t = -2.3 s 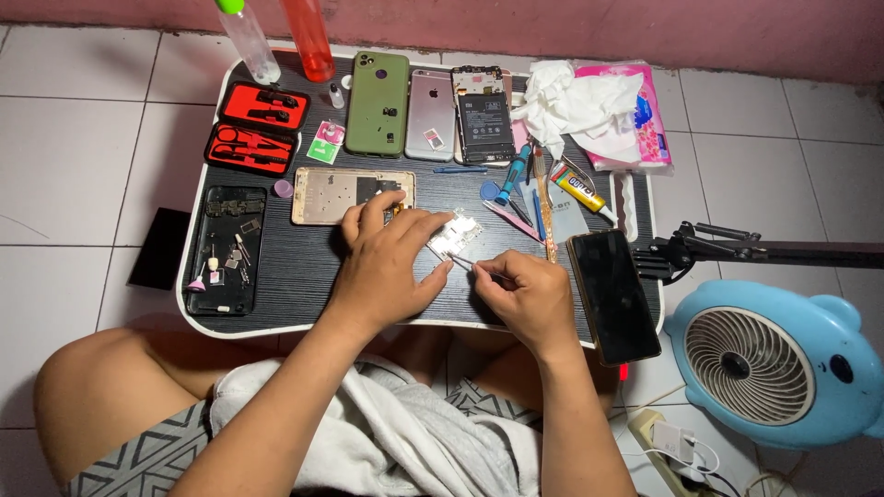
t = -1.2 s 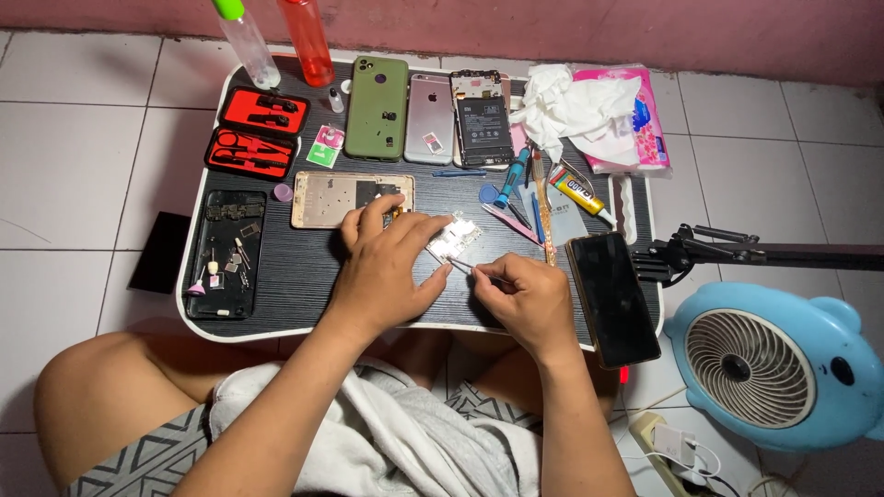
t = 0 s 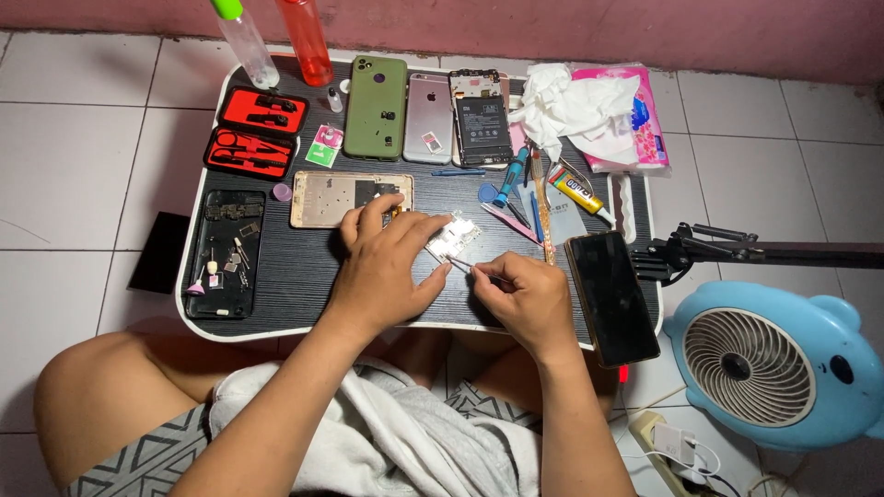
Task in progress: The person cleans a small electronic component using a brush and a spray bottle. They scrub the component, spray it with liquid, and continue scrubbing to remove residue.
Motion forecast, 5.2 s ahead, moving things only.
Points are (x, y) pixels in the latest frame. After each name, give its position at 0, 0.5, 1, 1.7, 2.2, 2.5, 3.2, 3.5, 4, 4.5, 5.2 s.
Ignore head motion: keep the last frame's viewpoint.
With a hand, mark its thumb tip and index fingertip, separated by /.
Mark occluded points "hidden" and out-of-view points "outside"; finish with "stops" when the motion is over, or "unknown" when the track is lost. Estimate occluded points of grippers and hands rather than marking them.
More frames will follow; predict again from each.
thin metal scraping tool: (467, 266) (466, 266) (466, 266) (468, 266) (468, 264) (481, 251) (485, 252) (486, 252) (485, 251) (485, 259) (423, 287)
left hand: (443, 269)/(446, 222) (443, 268)/(447, 222) (444, 269)/(447, 222) (443, 269)/(447, 221) (445, 268)/(445, 219) (443, 276)/(437, 249) (448, 293)/(446, 259) (450, 295)/(446, 257) (454, 300)/(450, 258) (461, 312)/(453, 259) (442, 308)/(460, 285)
right hand: (473, 272)/(481, 273) (473, 271)/(481, 274) (474, 271)/(480, 274) (473, 270)/(477, 271) (476, 269)/(480, 270) (488, 261)/(488, 260) (493, 261)/(492, 261) (493, 262)/(491, 262) (493, 263)/(493, 262) (489, 265)/(493, 266) (457, 318)/(458, 305)

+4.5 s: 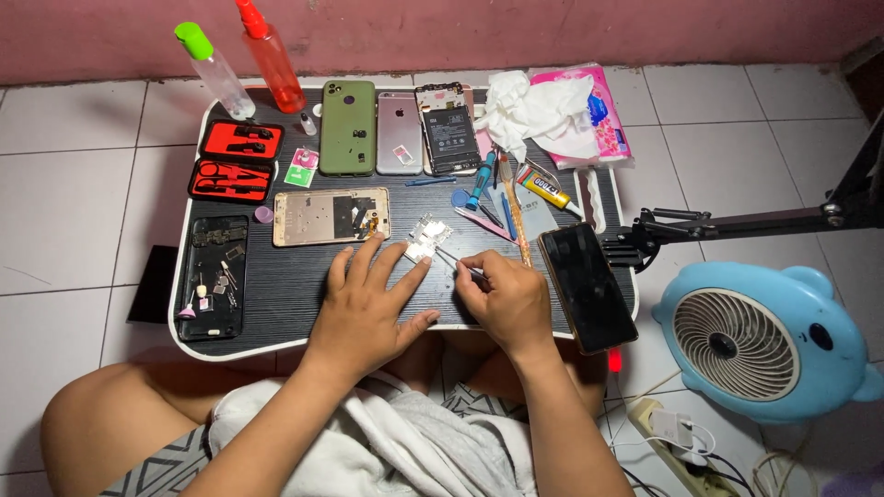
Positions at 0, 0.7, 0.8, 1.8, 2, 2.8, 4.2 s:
thin metal scraping tool: (457, 261) (397, 292) (386, 284) (371, 285) (375, 287) (428, 318) hidden
orange toothbrush: (515, 211) (515, 211) (515, 211) (429, 246) (456, 273) (473, 275) (446, 283)
left hand: (437, 313)/(427, 264) (415, 310)/(434, 288) (403, 298)/(435, 302) (362, 309)/(393, 315) (365, 314)/(389, 326) (416, 333)/(419, 365) (411, 273)/(393, 195)
right hand: (461, 266)/(465, 268) (431, 319)/(432, 307) (417, 330)/(407, 302) (467, 283)/(470, 298) (487, 312)/(490, 330) (465, 313)/(463, 326) (469, 326)/(462, 305)

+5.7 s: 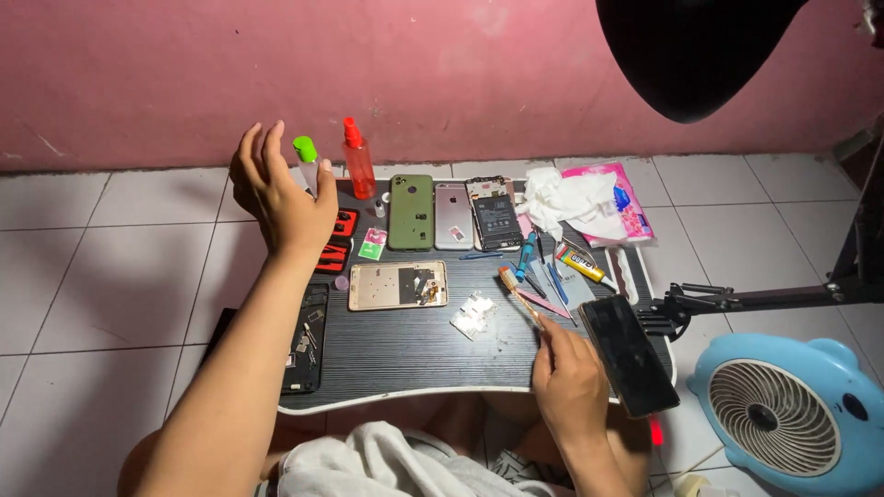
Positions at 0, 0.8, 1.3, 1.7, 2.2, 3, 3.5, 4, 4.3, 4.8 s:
small phone circuit board: (472, 315) (472, 315) (472, 315) (472, 315) (472, 315) (472, 315) (472, 315) (475, 325) (453, 336) (465, 334)
orange toothbrush: (524, 301) (467, 331) (446, 363) (444, 363) (538, 334) (526, 349) (507, 316) (486, 276) (493, 325) (495, 352)
clear spray bottle with green cap: (309, 164) (432, 309) (424, 339) (419, 341) (277, 172) (315, 167) stops
left hand: (319, 164)/(280, 129) (439, 326)/(444, 298) (424, 358)/(422, 328) (420, 360)/(419, 331) (270, 173)/(268, 135) (317, 164)/(288, 124) (415, 301)/(412, 275) (385, 340)/(408, 316) (403, 307)/(465, 295) (421, 297)/(486, 298)
right hand: (548, 346)/(541, 318) (491, 370)/(473, 345) (466, 391)/(454, 366) (466, 388)/(452, 367) (554, 375)/(549, 348) (542, 397)/(542, 368) (518, 355)/(532, 378) (470, 343)/(505, 329) (510, 354)/(516, 366) (516, 397)/(508, 364)

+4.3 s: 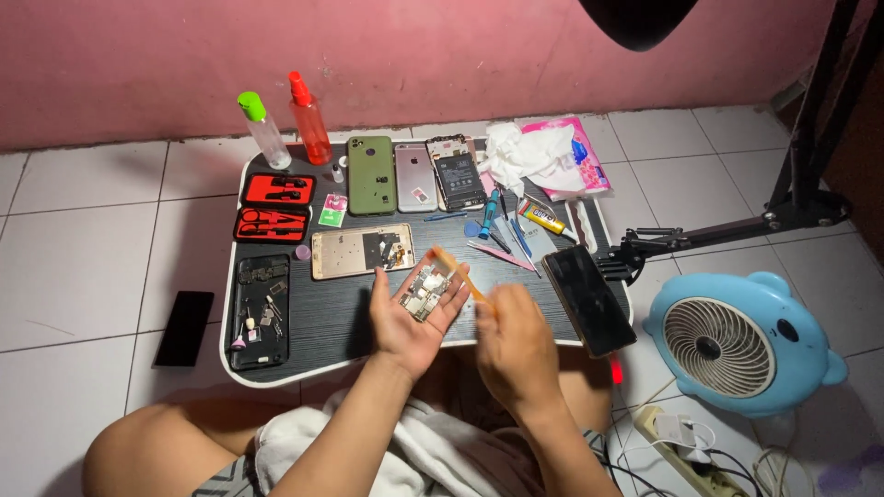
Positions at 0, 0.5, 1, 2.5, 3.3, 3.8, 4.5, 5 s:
small phone circuit board: (424, 293) (436, 289) (435, 287) (432, 283) (428, 284) (428, 277) (427, 281) (417, 271)
orange toothbrush: (463, 276) (464, 300) (449, 302) (453, 302) (436, 302) (426, 303) (429, 305) (432, 307)
left hand: (372, 267)/(434, 252) (390, 256)/(454, 253) (382, 251)/(459, 255) (369, 248)/(452, 251) (365, 251)/(449, 248) (362, 244)/(447, 243) (366, 242)/(450, 249) (355, 241)/(432, 235)
right hand: (481, 301)/(487, 314) (489, 345)/(479, 314) (485, 349)/(468, 318) (481, 348)/(468, 316) (467, 352)/(451, 315) (454, 345)/(440, 315) (455, 348)/(440, 314) (462, 357)/(449, 323)

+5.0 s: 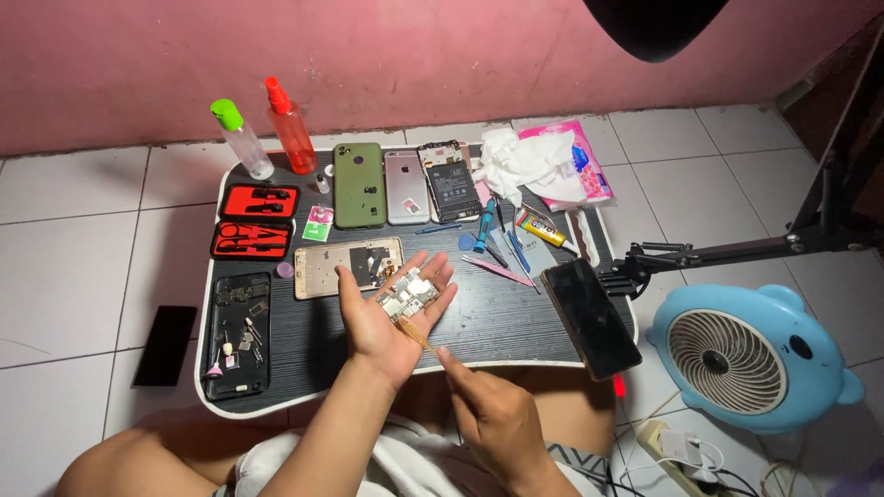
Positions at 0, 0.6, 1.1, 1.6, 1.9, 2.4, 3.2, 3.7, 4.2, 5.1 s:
small phone circuit board: (407, 295) (427, 319) (391, 341) (392, 343) (378, 362) (395, 379) (442, 313) (453, 292) (446, 297) (444, 299)
orange toothbrush: (423, 340) (458, 307) (519, 229) (518, 239) stops
left hand: (339, 265)/(424, 254) (365, 279)/(444, 281) (361, 317)/(412, 287) (380, 327)/(411, 294) (368, 348)/(387, 315) (362, 334)/(429, 324) (448, 338)/(401, 279) (448, 332)/(449, 265) (450, 326)/(444, 256) (447, 320)/(436, 253)
right hand: (457, 386)/(442, 351) (480, 349)/(474, 319) (537, 265)/(537, 237) (564, 330)/(618, 277) (565, 329)/(619, 285) (500, 259)/(517, 252) (469, 315)/(465, 298) (468, 289)/(468, 281) (465, 295)/(468, 307) (467, 317)/(461, 279)

